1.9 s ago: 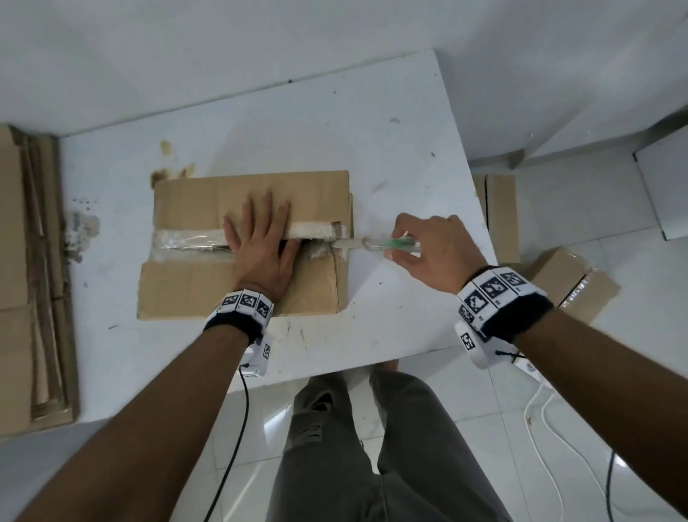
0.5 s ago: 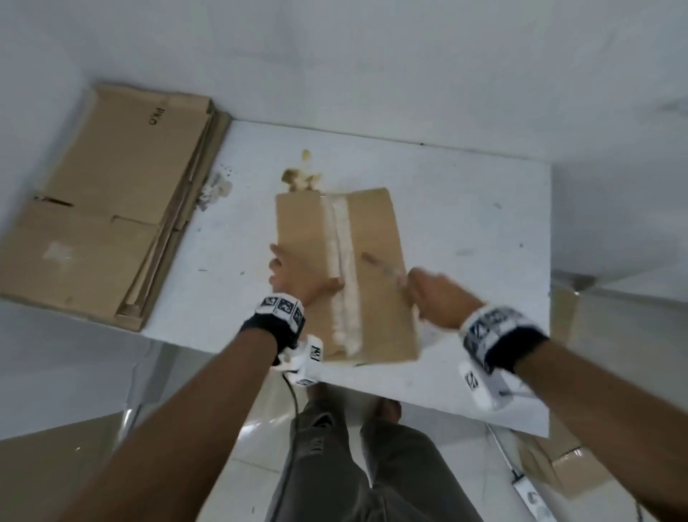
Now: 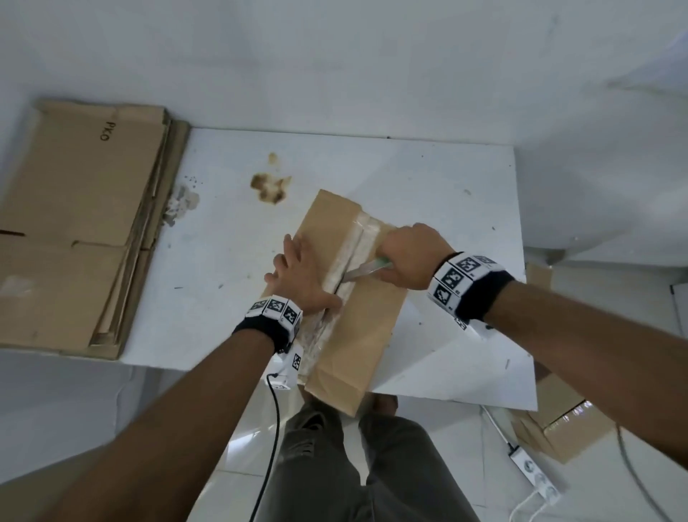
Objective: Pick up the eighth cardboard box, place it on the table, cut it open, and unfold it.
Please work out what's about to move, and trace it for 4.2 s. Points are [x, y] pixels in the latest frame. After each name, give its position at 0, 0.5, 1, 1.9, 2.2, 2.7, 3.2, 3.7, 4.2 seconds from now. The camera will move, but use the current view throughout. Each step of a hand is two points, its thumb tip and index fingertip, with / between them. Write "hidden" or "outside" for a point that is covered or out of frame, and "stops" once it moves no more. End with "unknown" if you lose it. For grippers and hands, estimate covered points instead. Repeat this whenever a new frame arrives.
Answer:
cardboard box with yellow printed inside: [340, 299] [337, 291] [297, 287] [295, 284] [292, 283] [292, 274] [279, 252] [279, 272] [326, 187]
green and clear box cutter: [371, 268] [412, 228] [435, 233] [391, 283] [399, 294] [411, 290] [389, 244] [424, 274] hidden
left hand: [343, 307]/[300, 238] [332, 303]/[311, 228] [286, 289]/[313, 233] [339, 279]/[328, 244] [330, 282]/[329, 241] [344, 263]/[337, 272] [335, 272]/[315, 247] [292, 348]/[267, 308] [315, 199]/[300, 188]
right hand: [378, 268]/[391, 266] [420, 234]/[437, 237] [446, 242]/[444, 263] [398, 276]/[409, 302] [413, 288]/[428, 309] [421, 301]/[421, 289] [406, 252]/[403, 248] [418, 307]/[419, 273] [334, 235]/[364, 219]

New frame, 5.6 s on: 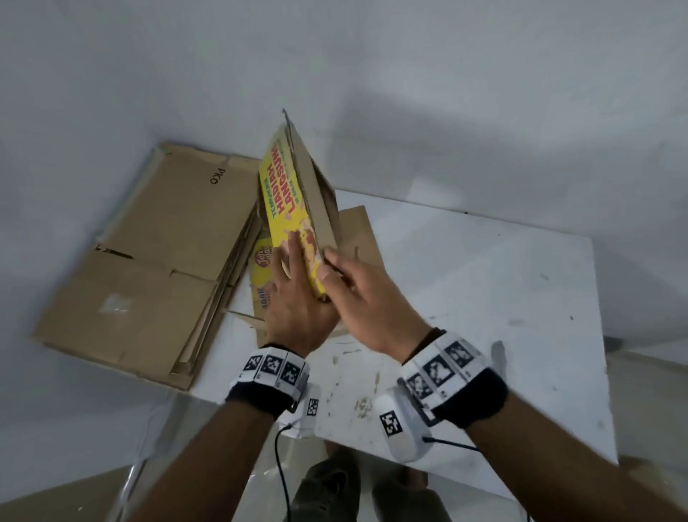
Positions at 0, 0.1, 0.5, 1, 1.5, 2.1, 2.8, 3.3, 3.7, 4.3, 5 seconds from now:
cardboard box with yellow printed inside: [306, 231] [301, 236] [305, 242] [336, 238] [340, 300] [341, 305] [341, 303] [351, 317] [316, 300] [139, 255] [143, 252]
left hand: [348, 287]/[294, 237] [339, 290]/[288, 239] [320, 279]/[277, 239] [377, 256]/[332, 200] [283, 313]/[269, 302] [317, 283]/[311, 224] [324, 377]/[305, 342] [299, 347]/[268, 354] [233, 345]/[217, 332] [111, 297]/[74, 271] [151, 315]/[119, 286]
right hand: [324, 262]/[321, 259] [333, 255]/[322, 264] [324, 286]/[339, 258] [385, 278]/[403, 296] [394, 311]/[417, 289] [366, 265]/[371, 213] [358, 384]/[381, 346] [395, 326]/[422, 320] [379, 325]/[390, 307] [189, 268]/[228, 235] [175, 236]/[192, 203]

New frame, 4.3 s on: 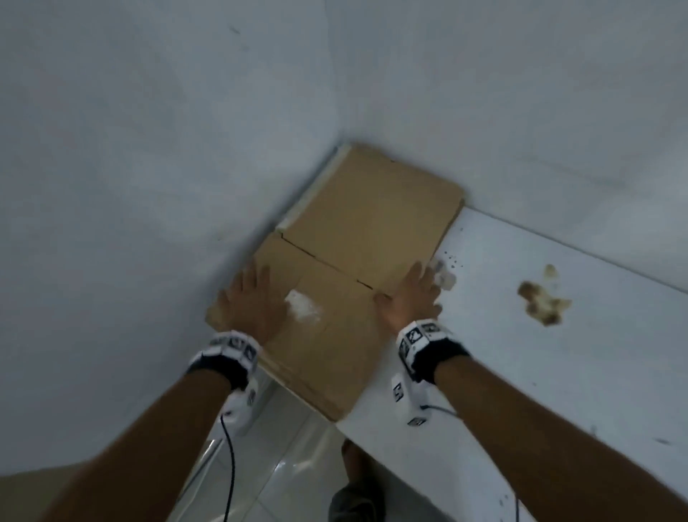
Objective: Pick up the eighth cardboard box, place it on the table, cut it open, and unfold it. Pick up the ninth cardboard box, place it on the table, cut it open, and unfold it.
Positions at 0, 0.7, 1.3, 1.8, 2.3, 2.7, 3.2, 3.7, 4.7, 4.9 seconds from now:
brown cardboard box with green print: hidden hidden hidden outside outside outside outside outside [560, 404] [564, 408]
left hand: [291, 301]/[263, 264] [321, 329]/[289, 285] outside unknown
right hand: [375, 291]/[420, 264] [347, 245]/[367, 212] outside outside outside outside outside outside outside outside

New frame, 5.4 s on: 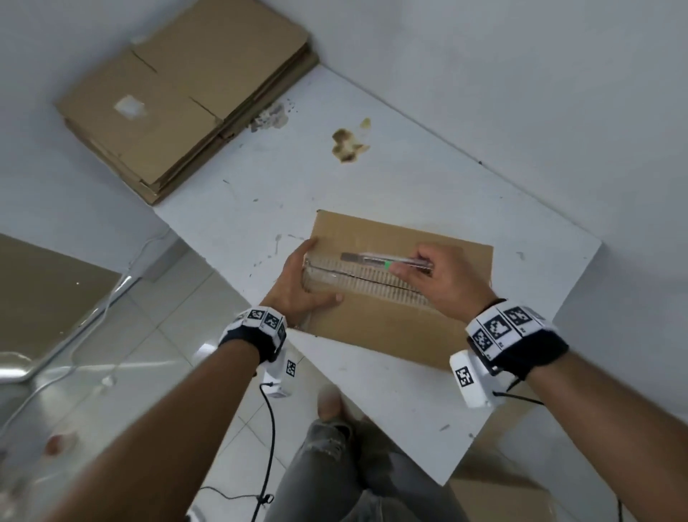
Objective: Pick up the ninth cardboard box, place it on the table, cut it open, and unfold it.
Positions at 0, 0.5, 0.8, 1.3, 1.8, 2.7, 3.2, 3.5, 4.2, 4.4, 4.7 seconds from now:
green and clear box cutter: [387, 262] [346, 258] [343, 266] [394, 283] [462, 300] [506, 315] [509, 330] [526, 333] [489, 321] [486, 342] [488, 288]
brown cardboard box with green print: [396, 288] [400, 289] [400, 288] [396, 285] [379, 284] [371, 276] [366, 272] [361, 265] [356, 264] [357, 263] [364, 266]
left hand: [345, 300]/[318, 238] [347, 297]/[314, 238] [346, 297]/[312, 238] [346, 295]/[312, 239] [394, 313]/[373, 281] [457, 318]/[446, 298] [453, 301]/[433, 298] [443, 285]/[431, 283] [438, 281]/[436, 262] [439, 283]/[439, 263] [383, 284]/[378, 269]
right hand: [391, 266]/[415, 279] [343, 261]/[354, 258] [335, 266]/[332, 256] [396, 285]/[395, 280] [476, 301]/[467, 300] [527, 321]/[523, 316] [519, 334]/[512, 330] [544, 345]/[539, 343] [497, 321]/[489, 319] [500, 344]/[492, 342] [494, 299]/[506, 312]

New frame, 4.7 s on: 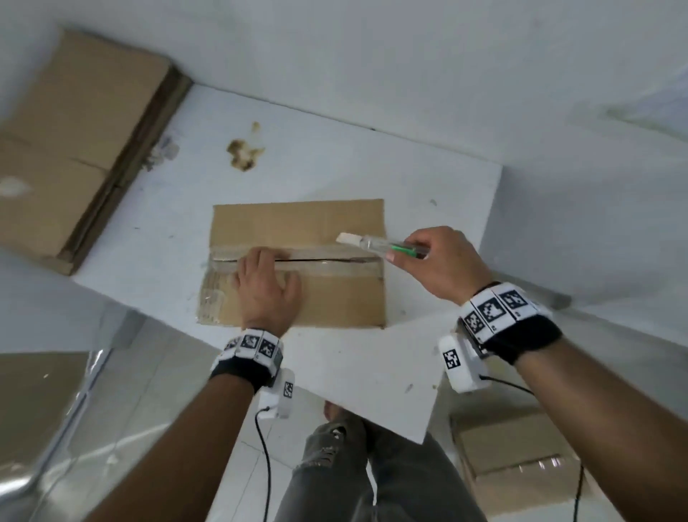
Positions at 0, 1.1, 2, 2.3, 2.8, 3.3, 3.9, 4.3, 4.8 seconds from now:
green and clear box cutter: [382, 245] [274, 281] [297, 265] [303, 257] [314, 236] [269, 218] [324, 264] [293, 228] outside
brown cardboard box with green print: [295, 263] [291, 315] [226, 267] [229, 263] [228, 263] [216, 250] [220, 261] [214, 242] [185, 158]
left hand: [291, 275]/[286, 262] [307, 304]/[243, 264] [257, 261]/[261, 232] [270, 256]/[257, 235] [266, 251]/[254, 232] [231, 234]/[219, 213] [266, 263]/[258, 255] [258, 224]/[247, 233] [135, 111]/[147, 148]
right hand: [388, 254]/[405, 262] [322, 265]/[327, 256] [336, 265]/[330, 278] [343, 261]/[339, 274] [354, 244]/[358, 273] [313, 223]/[325, 255] [365, 273]/[366, 286] [333, 241]/[346, 237] [204, 120]/[228, 102]

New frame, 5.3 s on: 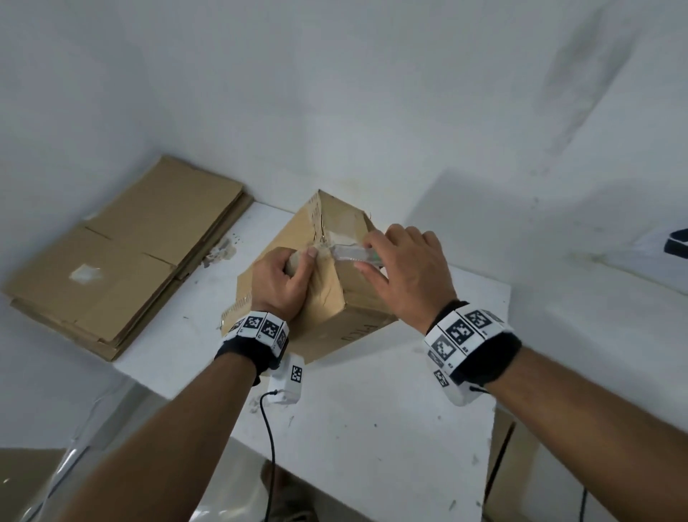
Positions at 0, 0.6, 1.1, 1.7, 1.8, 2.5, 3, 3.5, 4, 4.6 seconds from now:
green and clear box cutter: [355, 253] [155, 135] [136, 132] [289, 248] [307, 282] [282, 312] [282, 312] [282, 312] [282, 312] hidden
brown cardboard box with green print: [317, 278] [244, 199] [236, 207] [219, 237] [222, 259] [244, 283] [262, 241] [267, 239] [239, 239] [212, 237]
left hand: [309, 249]/[296, 275] [241, 172]/[237, 200] [241, 184]/[237, 211] [252, 230]/[233, 230] [234, 287]/[237, 284] [224, 363]/[243, 303] [279, 276]/[262, 230] [238, 225]/[256, 229] [205, 237]/[217, 263] [194, 264]/[203, 248]
right hand: [358, 261]/[372, 248] [281, 193]/[299, 188] [272, 201]/[288, 203] [353, 302]/[350, 303] [352, 337]/[355, 313] [290, 358]/[310, 351] [290, 294]/[321, 312] [261, 269]/[299, 284] [282, 246]/[279, 238] [200, 268]/[242, 243]

